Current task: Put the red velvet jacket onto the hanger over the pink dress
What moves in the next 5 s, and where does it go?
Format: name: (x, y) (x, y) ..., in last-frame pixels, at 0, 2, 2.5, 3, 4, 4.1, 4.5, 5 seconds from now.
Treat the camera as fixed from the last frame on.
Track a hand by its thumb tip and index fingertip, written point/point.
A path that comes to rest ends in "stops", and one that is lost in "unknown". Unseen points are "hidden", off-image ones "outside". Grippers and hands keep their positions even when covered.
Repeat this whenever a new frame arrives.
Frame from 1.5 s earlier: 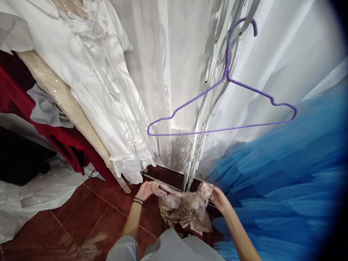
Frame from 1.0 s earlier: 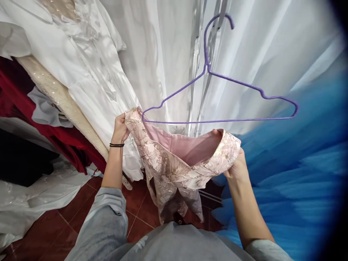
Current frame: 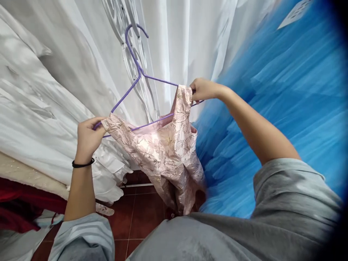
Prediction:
pink brocade dress: (169, 159) (150, 151) stops
red velvet jacket: hidden hidden (171, 193) (185, 170) (38, 203) (31, 172) (66, 125) (125, 152)

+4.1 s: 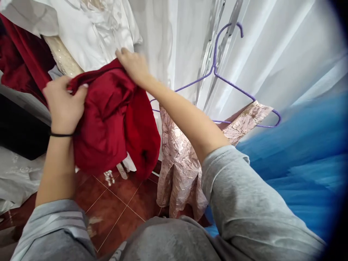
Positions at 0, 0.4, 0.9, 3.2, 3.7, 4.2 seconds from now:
red velvet jacket: (111, 120) (138, 98) (167, 135) (177, 128) (196, 123) (196, 130)
left hand: (88, 89)/(86, 94) (133, 69)/(130, 74) (169, 109)/(165, 101) (198, 94)/(182, 94) (200, 94)/(184, 97) (229, 107)/(222, 94)

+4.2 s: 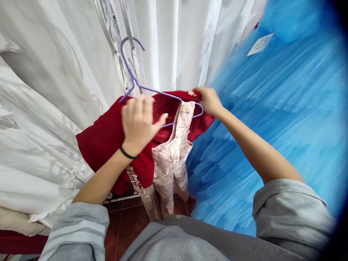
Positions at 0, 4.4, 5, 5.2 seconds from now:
red velvet jacket: (147, 138) (147, 146) (148, 145) (147, 142)
left hand: (163, 112)/(152, 102) (121, 96)/(117, 107) (130, 110)/(126, 100) (137, 135)/(142, 136)
right hand: (199, 99)/(195, 95) (172, 66)/(164, 70) (153, 97)/(158, 90) (157, 135)/(162, 117)

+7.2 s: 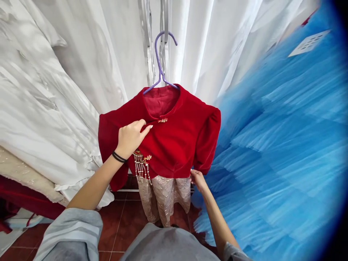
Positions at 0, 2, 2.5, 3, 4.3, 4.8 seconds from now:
pink brocade dress: (165, 194) (168, 168) (164, 163) (166, 163) (164, 201) (162, 208)
left hand: (149, 127)/(144, 129) (144, 172)/(144, 171) (147, 173)/(145, 172) (113, 146)/(105, 135) (150, 183)/(146, 180) unknown

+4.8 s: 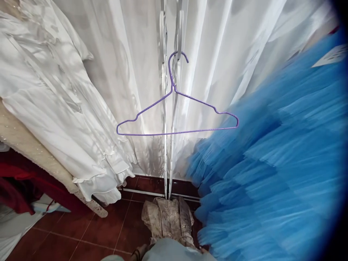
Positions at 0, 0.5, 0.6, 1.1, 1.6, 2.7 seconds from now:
pink brocade dress: (166, 213) (164, 220) (164, 210) (154, 196) (172, 184) (179, 172)

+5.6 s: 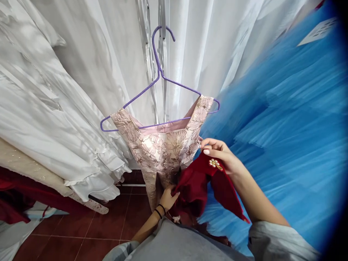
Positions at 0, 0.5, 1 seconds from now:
red velvet jacket: (198, 185) (174, 187) (103, 221)
left hand: (179, 193)/(178, 188) (142, 175)/(142, 170) (33, 210)/(33, 207)
right hand: (203, 153)/(201, 149) (181, 179)/(175, 150) (94, 168)/(100, 164)

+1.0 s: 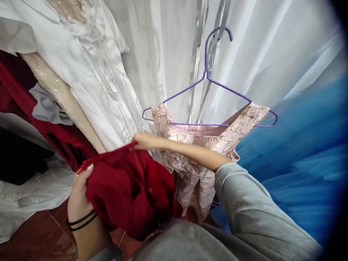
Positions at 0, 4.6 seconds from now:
red velvet jacket: (130, 190) (198, 132)
right hand: (131, 148)/(135, 147) (243, 147)/(236, 141)

